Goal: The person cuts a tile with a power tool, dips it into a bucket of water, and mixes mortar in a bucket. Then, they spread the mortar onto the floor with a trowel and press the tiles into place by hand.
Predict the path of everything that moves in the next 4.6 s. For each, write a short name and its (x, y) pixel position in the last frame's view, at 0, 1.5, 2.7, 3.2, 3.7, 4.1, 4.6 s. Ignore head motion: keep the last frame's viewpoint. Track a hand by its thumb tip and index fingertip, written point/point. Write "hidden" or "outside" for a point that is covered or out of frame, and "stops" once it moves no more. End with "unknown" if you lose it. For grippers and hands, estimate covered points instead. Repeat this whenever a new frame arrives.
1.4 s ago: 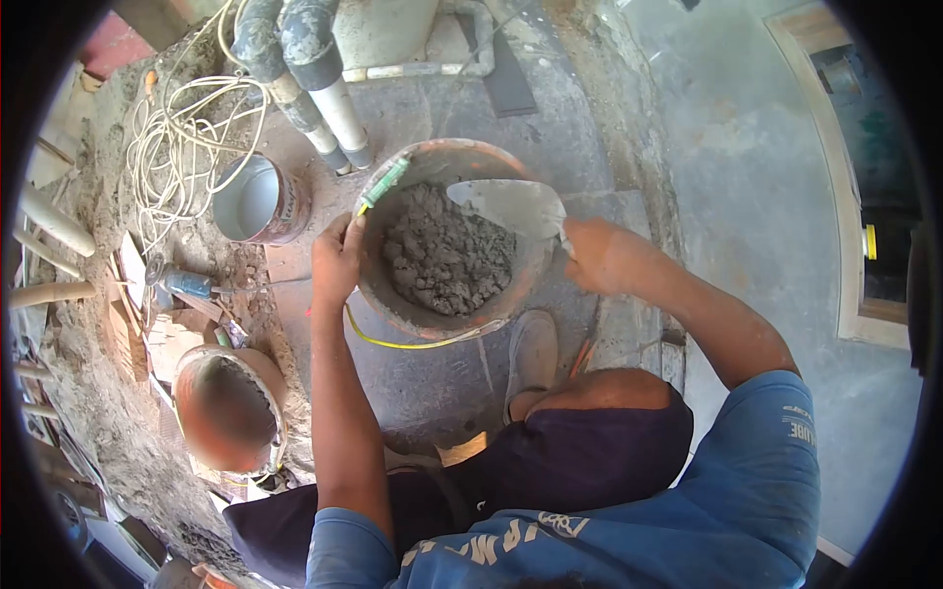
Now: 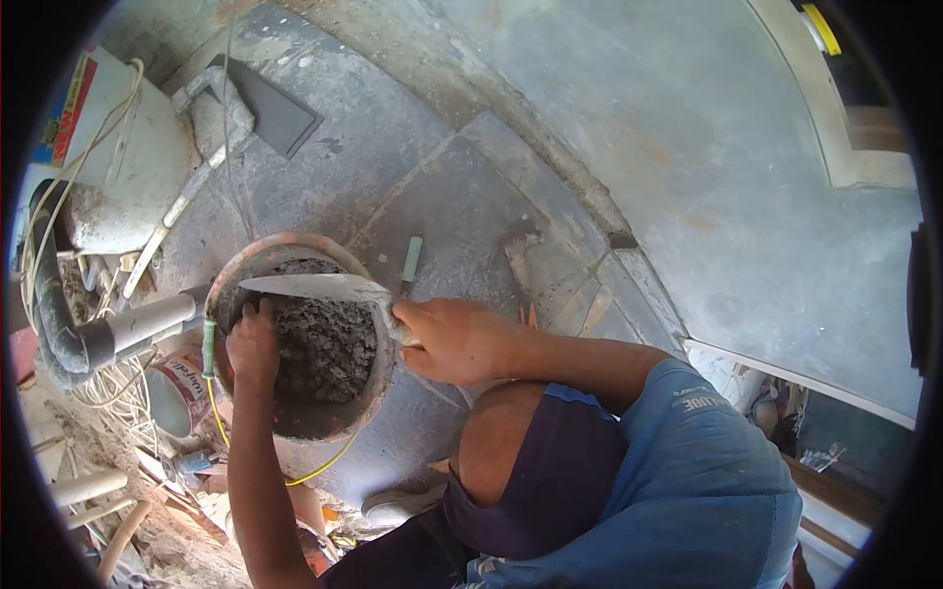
steel trowel with wooden handle: (346, 290) (334, 257) (261, 318) (328, 365) (305, 319) (358, 224) (294, 253)
orange mortar bucket with yellow handle and green grip: (299, 339) (299, 339) (297, 340) (308, 333) (312, 325) (311, 314) (324, 305)
small dark lump of mortar: (256, 302) outside hidden hidden hidden hidden hidden
left hand: (262, 325)/(262, 314) outside (243, 398)/(241, 390) (245, 387)/(240, 390) (235, 366)/(228, 370) (223, 346)/(222, 339) (224, 323)/(232, 307)
right hand: (416, 349)/(416, 330) (418, 313)/(411, 291) (323, 327)/(319, 287) (368, 389)/(389, 378) (365, 335)/(361, 321) (434, 246)/(435, 228) (352, 265)/(350, 250)

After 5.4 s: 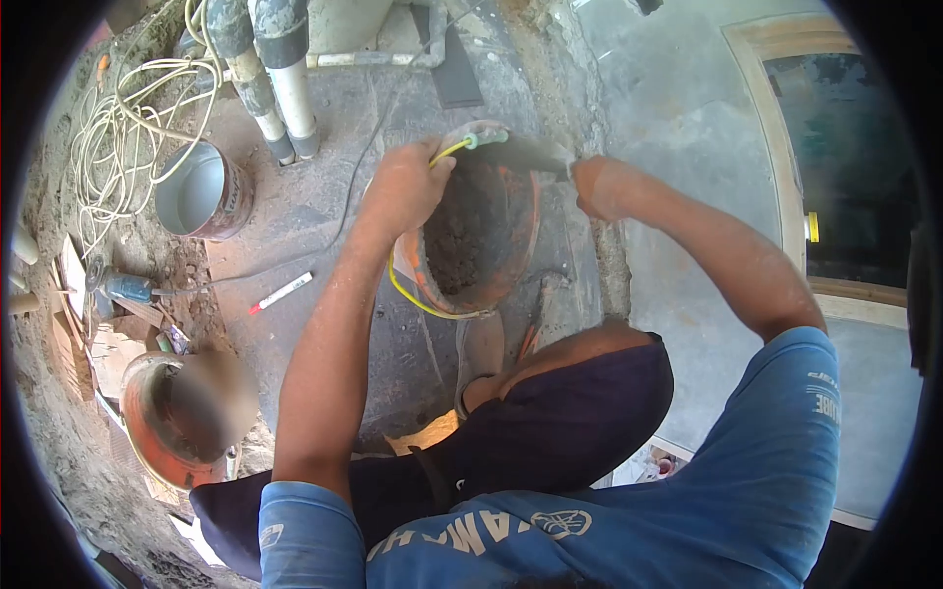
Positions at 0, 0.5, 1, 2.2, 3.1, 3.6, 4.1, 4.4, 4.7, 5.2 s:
steel trowel with wooden handle: (538, 158) (506, 296) (497, 307) (470, 259) (480, 205) (457, 258) (467, 237) (495, 215) (474, 228) (479, 239)
left hand: (451, 161)/(445, 154) (460, 190)/(454, 168) (448, 212)/(436, 188) (406, 194)/(392, 179) (386, 199)/(375, 182) (393, 199)/(381, 174) (390, 207)/(378, 179) (393, 199)/(381, 173) (397, 193)/(387, 166) (426, 192)/(415, 166)
right hand: (594, 209)/(593, 208) (524, 319)/(532, 320) (522, 335)/(532, 337) (497, 306)/(505, 305) (526, 259)/(531, 250) (487, 300)/(496, 297) (488, 287)/(499, 288) (533, 264)/(537, 257) (506, 276)/(505, 263) (489, 293)/(496, 297)

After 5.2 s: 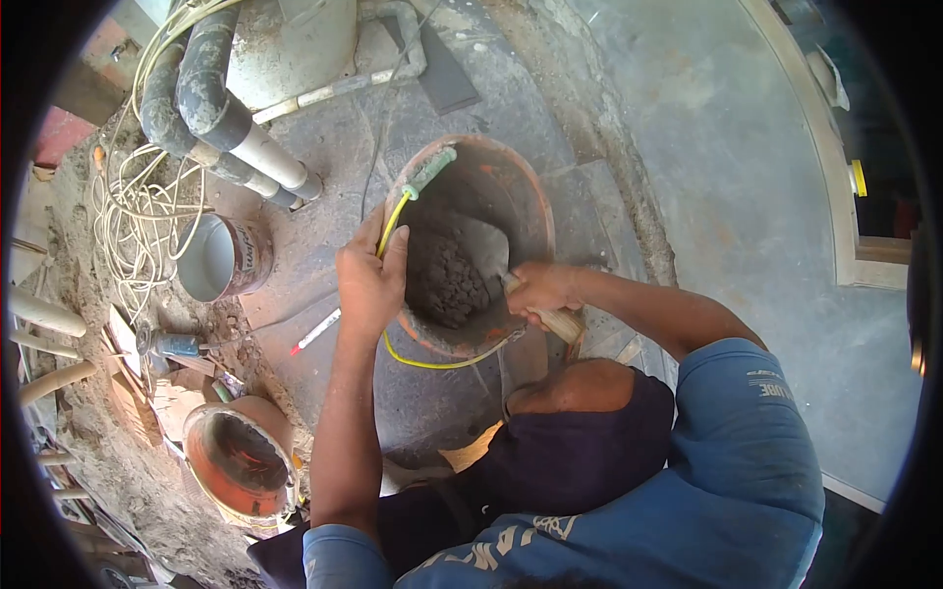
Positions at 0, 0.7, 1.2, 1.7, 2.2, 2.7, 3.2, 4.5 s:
steel trowel with wooden handle: (491, 255) (490, 287) (511, 257) (622, 141) (623, 125) (509, 223) (501, 266) (612, 58)
orange mortar bucket with yellow handle and green grip: (469, 246) (482, 240) (452, 232) (423, 242) (440, 234) (502, 236) (496, 236) (419, 246)
left hand: (407, 231)/(392, 204) (405, 225)/(392, 205) (357, 217)/(358, 203) (332, 233)/(331, 218) (349, 221)/(347, 208) (443, 211)/(429, 186) (441, 221)/(421, 203) (328, 242)/(325, 230)
right hand: (509, 311)/(518, 312) (506, 342)/(515, 340) (551, 316)/(554, 311) (641, 194)/(645, 195) (616, 173)/(626, 170) (538, 268)/(544, 257) (529, 308)/(542, 307) (602, 95)/(604, 100)

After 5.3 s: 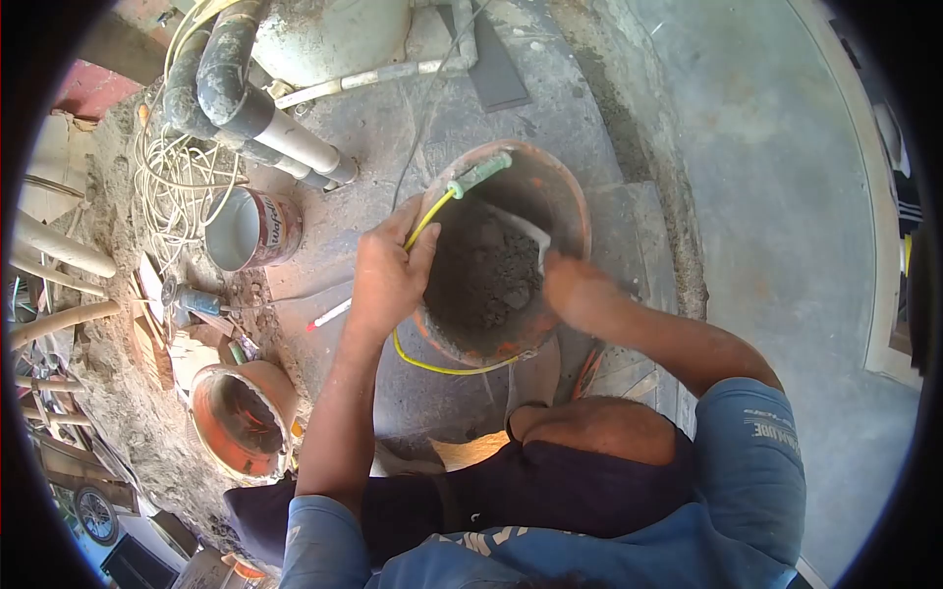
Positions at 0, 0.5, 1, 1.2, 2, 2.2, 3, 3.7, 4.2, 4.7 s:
steel trowel with wooden handle: (529, 234) (527, 279) (497, 303) (501, 308) (671, 44) (620, 74) (653, 230) (643, 182) (637, 180) (591, 86)
orange mortar bucket with yellow handle and green grip: (498, 253) (496, 263) (499, 264) (499, 255) (434, 254) (435, 255) (430, 242) stops
left hand: (439, 229)/(426, 200) (447, 241)/(434, 212) (461, 249)/(447, 219) (434, 237)/(423, 214) (346, 239)/(349, 230) (349, 239)/(350, 232) (343, 222)/(347, 209) (349, 217)/(334, 168) (514, 128)/(532, 106) (453, 170)/(497, 144)
right hand: (560, 271)/(573, 263) (551, 328)/(563, 316) (513, 352)/(517, 357) (530, 353)/(534, 359) (656, 72)/(658, 79) (618, 91)/(629, 93) (644, 254)/(635, 267) (628, 198)/(618, 211) (625, 199)/(608, 204) (576, 85)/(560, 86)

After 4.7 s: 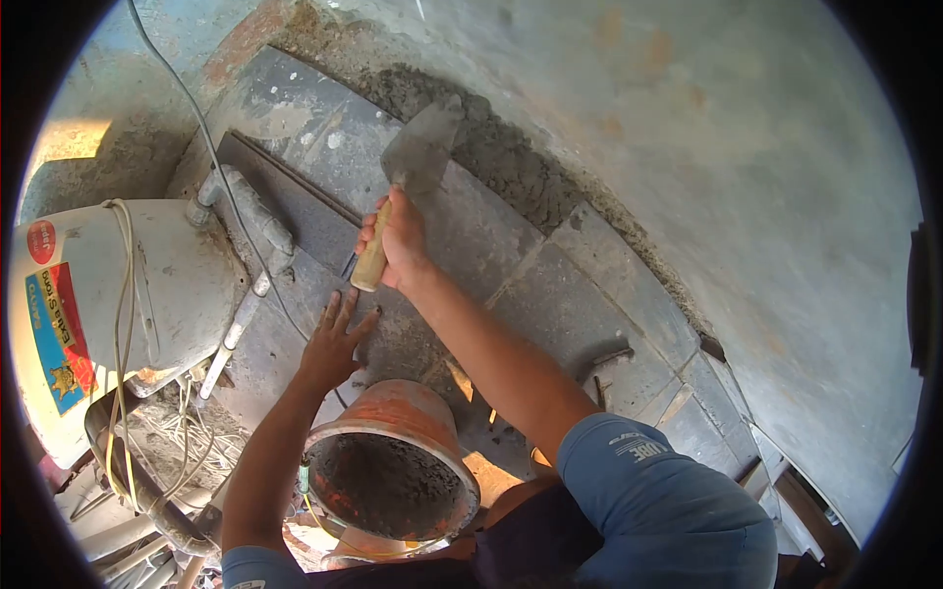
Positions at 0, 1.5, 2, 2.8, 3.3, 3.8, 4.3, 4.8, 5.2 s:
steel trowel with wooden handle: (414, 165) (392, 112) (402, 131) (521, 196) (396, 102) (583, 227) (561, 222) (422, 117) (369, 99)
right hand: (394, 187)/(379, 206) (347, 144)/(354, 149) (372, 182)/(381, 187) (526, 258)/(527, 268) (441, 144)/(447, 139) (609, 294)/(623, 284) (584, 274)/(595, 272) (433, 154)/(435, 167) (360, 129)/(366, 145)

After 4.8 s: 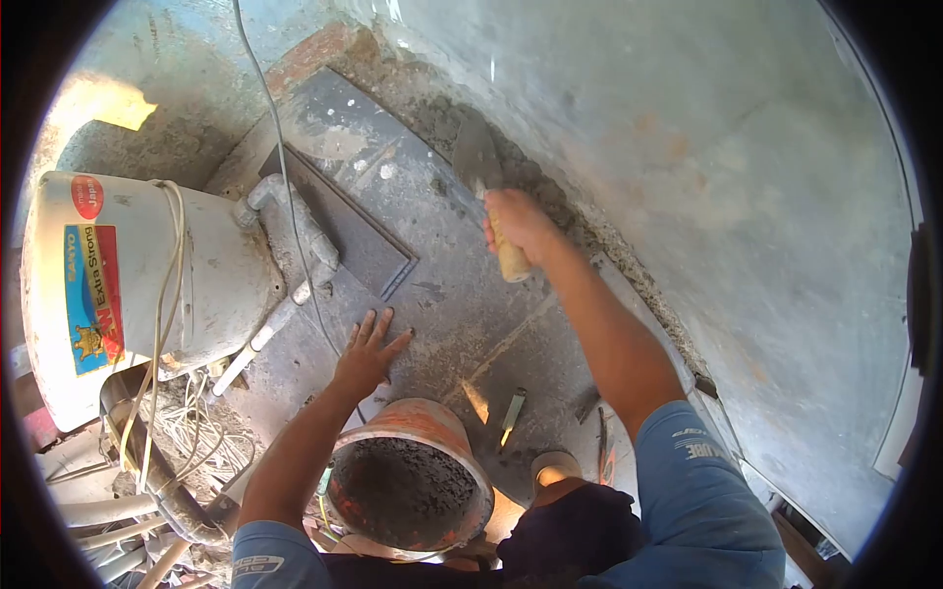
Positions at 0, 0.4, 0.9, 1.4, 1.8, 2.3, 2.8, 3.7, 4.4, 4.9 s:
steel trowel with wooden handle: (477, 165) (429, 140) (437, 158) (438, 138) (507, 194) (564, 255) (572, 309) (495, 200) (438, 151) (411, 143)
right hand: (484, 199)/(483, 210) (418, 166)/(420, 181) (453, 207)/(470, 197) (446, 182)/(459, 175) (520, 244)/(525, 245) (555, 300)/(553, 304) (557, 335)/(544, 344) (453, 201)/(437, 205) (397, 150)/(378, 153) (385, 175)/(388, 178)

